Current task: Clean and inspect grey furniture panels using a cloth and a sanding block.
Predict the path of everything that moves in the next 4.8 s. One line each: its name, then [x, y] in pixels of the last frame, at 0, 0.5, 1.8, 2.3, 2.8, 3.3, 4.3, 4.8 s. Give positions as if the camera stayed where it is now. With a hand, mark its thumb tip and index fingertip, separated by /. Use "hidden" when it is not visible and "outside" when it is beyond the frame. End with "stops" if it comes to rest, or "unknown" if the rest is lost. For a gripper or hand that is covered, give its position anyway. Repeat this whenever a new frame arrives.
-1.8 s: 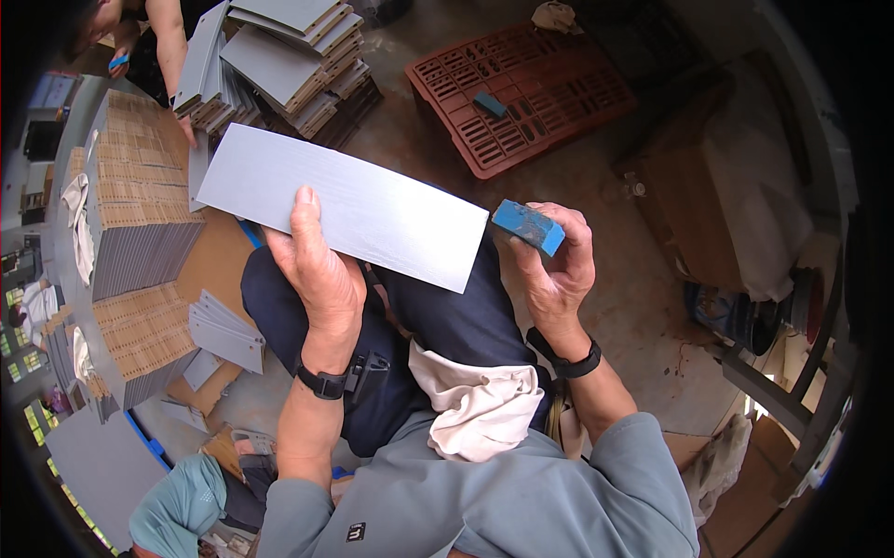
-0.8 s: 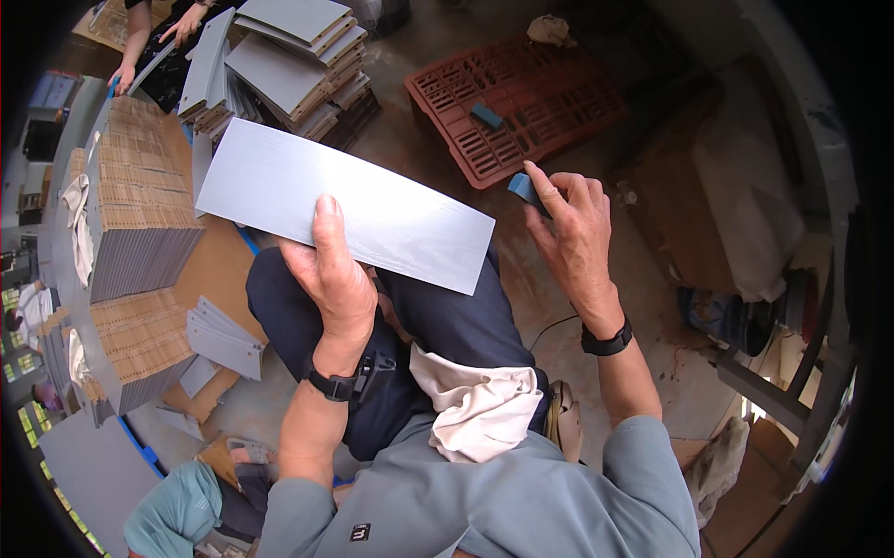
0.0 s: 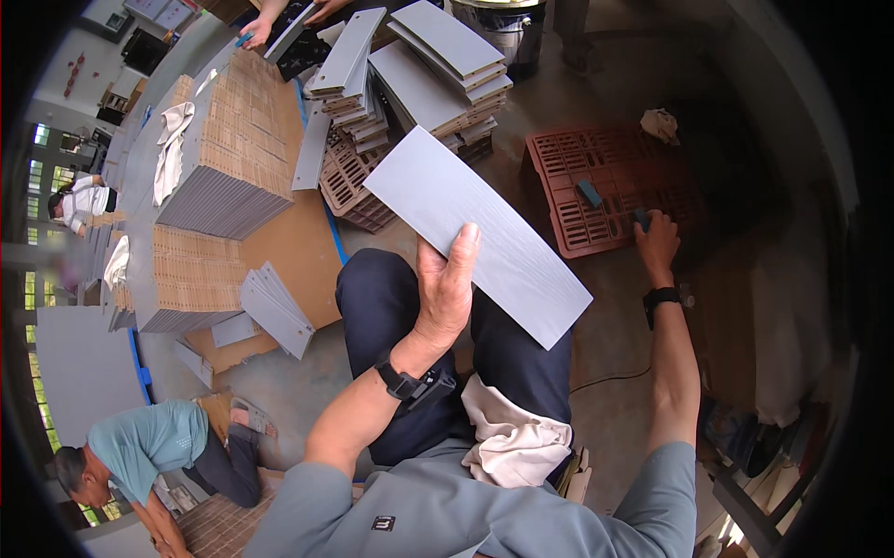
grey panel with two holes: [478, 234] [473, 219] [284, 311] [266, 313] stops
grey panel with two holes: [447, 36] [447, 36] [447, 36] [447, 36] [447, 36] [447, 36] [438, 47] [363, 200]
off-white cloth: [514, 438] [514, 438] [514, 438] [491, 430] [507, 418] [469, 271] [408, 435] [408, 435]
left hand: [467, 230]/[464, 213] [442, 196]/[459, 171] [270, 315]/[268, 312] [332, 342]/[279, 329] [328, 289]/[275, 263] [477, 188]/[505, 185] [391, 231]/[398, 196] [324, 213]/[395, 186]
right hand: [637, 226]/[651, 215] [614, 252]/[561, 222] [464, 338]/[448, 291] [523, 473]/[483, 399] [518, 423]/[508, 400] [489, 247]/[479, 227] [506, 78]/[517, 35] [462, 437]/[459, 340]

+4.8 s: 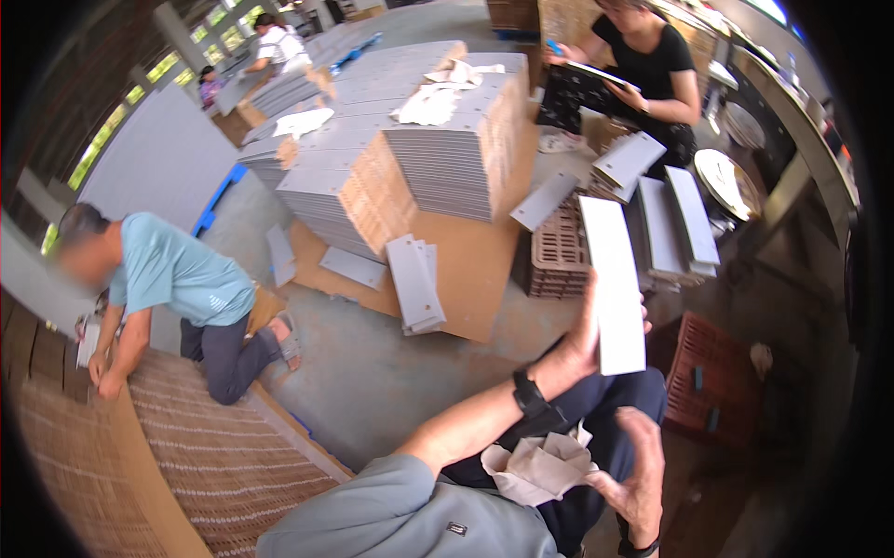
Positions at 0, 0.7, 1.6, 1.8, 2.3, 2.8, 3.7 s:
grey panel with two holes: [615, 285] [656, 317] [621, 343] [609, 303] [607, 303] [618, 351] [628, 370]
off-white cloth: [539, 467] [602, 374] [670, 305] [590, 372] [659, 432] [612, 370] [756, 350]
left hand: [590, 271]/[639, 293] [621, 387]/[633, 349] [608, 312]/[645, 349] [599, 296]/[627, 317] [595, 286]/[610, 270] [592, 327]/[628, 356] [612, 343]/[648, 374]
right hand: [581, 483]/[625, 417] [602, 399]/[634, 350] [670, 322]/[690, 284] [582, 403]/[595, 379] [665, 449]/[685, 429] [598, 383]/[614, 361] [768, 355]/[785, 341]

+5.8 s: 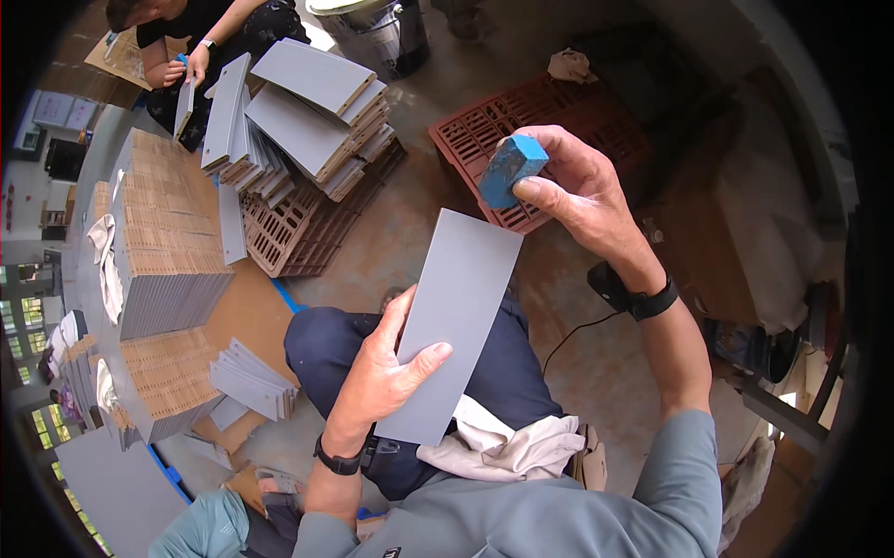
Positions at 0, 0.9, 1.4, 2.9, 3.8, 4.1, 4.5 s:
blue sanding block: [511, 172] [475, 183] [486, 180] [570, 205] [471, 154] [543, 169] [549, 210]
right hand: [518, 186]/[511, 145] [483, 206]/[466, 161] [496, 198]/[480, 163] [576, 227]/[562, 181] [490, 172]/[466, 153] [562, 179]/[547, 148] [561, 226]/[562, 190]

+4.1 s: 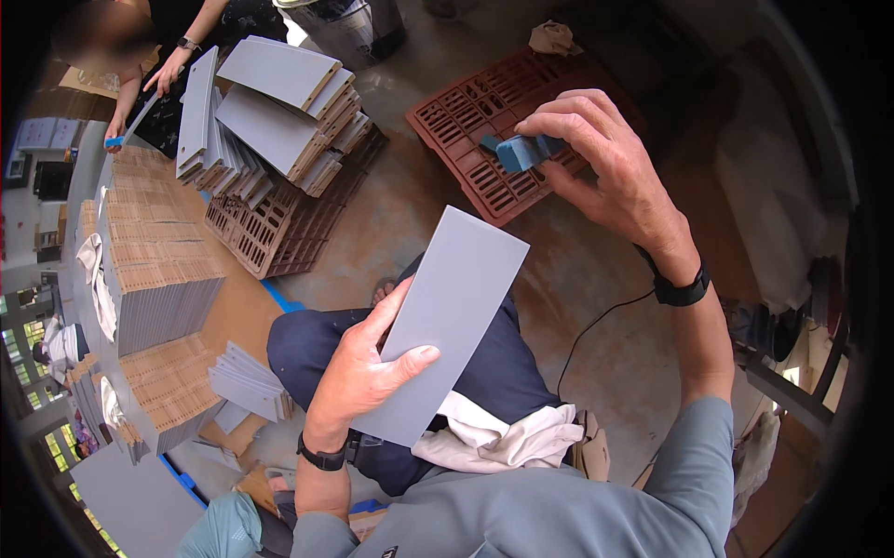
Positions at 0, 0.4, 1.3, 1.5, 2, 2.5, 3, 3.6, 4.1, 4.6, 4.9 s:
grey panel with two holes: [441, 325] [444, 324] [447, 325] [446, 324] [444, 322] [406, 317] [303, 363] [236, 433] [204, 442] [245, 402] [228, 407]
blue sanding block: [525, 151] [534, 194] [480, 136] [536, 173] [583, 153] [562, 146] [568, 155] stops
left hand: [440, 353]/[415, 280] [447, 353]/[420, 278] [448, 350]/[423, 274] [448, 350]/[424, 273] [444, 346]/[417, 272] [410, 317]/[392, 261] [283, 323]/[283, 277] [224, 383]/[228, 354] [240, 423]/[235, 381] [241, 406]/[244, 391] [229, 417]/[232, 396]
right hand: [547, 160]/[527, 127] [548, 211]/[546, 172] [509, 148]/[512, 141] [558, 188]/[562, 174] [578, 161]/[584, 143] [570, 144]/[575, 128] [420, 328]/[401, 298] [298, 411]/[296, 406] [300, 459]/[244, 421] [378, 441]/[343, 416] [312, 444]/[290, 403]

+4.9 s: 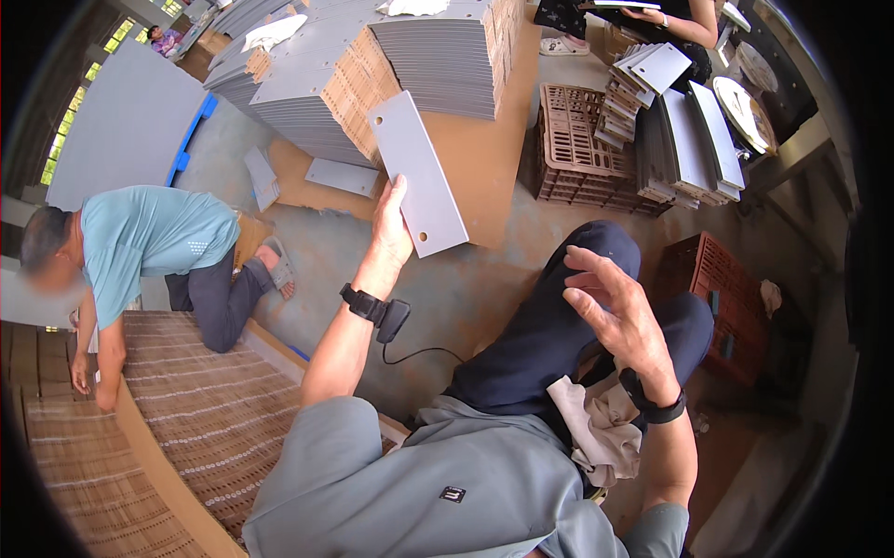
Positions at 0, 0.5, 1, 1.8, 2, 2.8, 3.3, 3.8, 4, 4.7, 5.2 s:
grey panel with two holes: [418, 173] [439, 183] [514, 211] [403, 177] [407, 176] stops
grey panel: [718, 134] [718, 134] [718, 134] [718, 134] [718, 134] [713, 137] [719, 187] [663, 320] [642, 311] [634, 271] [635, 176]
off-white cloth: [598, 430] [598, 430] [598, 430] [598, 430] [592, 405] [640, 417] [746, 331] [686, 239] [683, 248] [667, 212] [602, 360]
left hand: [404, 178]/[416, 172] [432, 178]/[432, 161] [500, 275]/[476, 225] [422, 193]/[375, 177] [433, 185]/[388, 166] [713, 164]/[690, 162] [682, 211]/[676, 203] [623, 332]/[618, 319] [619, 328]/[624, 291] [618, 209]/[655, 246] [597, 133]/[653, 166]
right hand: [569, 296]/[575, 255] [501, 259]/[509, 233] [571, 218]/[564, 215] [596, 421]/[598, 373] [570, 461]/[585, 410] [656, 437]/[666, 429] [757, 349]/[769, 341] [710, 200]/[707, 211] [707, 194]/[704, 214] [657, 220]/[671, 209] [598, 346]/[608, 332]

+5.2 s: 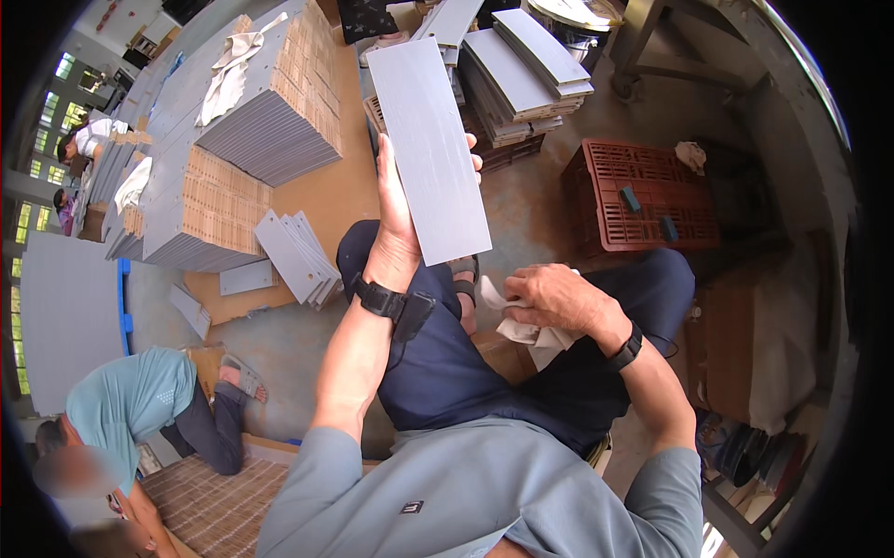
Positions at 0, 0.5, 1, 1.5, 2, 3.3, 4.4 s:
grey panel: [430, 151] [451, 141] [522, 175] [522, 170] [538, 194] [540, 182] [499, 198]
off-white cloth: [531, 324] [503, 199] [569, 103] [572, 77] [562, 119] [571, 145] [476, 137]
left hand: [379, 135]/[456, 124] [404, 134]/[471, 131] [453, 176]/[525, 194] [455, 167]/[525, 190] [470, 183]/[528, 214] [464, 183]/[523, 211] [448, 170]/[489, 176]
right hand: [512, 316]/[518, 298] [494, 259]/[492, 223] [591, 72]/[596, 70] [550, 110]/[581, 59] [544, 81]/[555, 89] [568, 134]/[553, 95] [483, 205]/[466, 176]

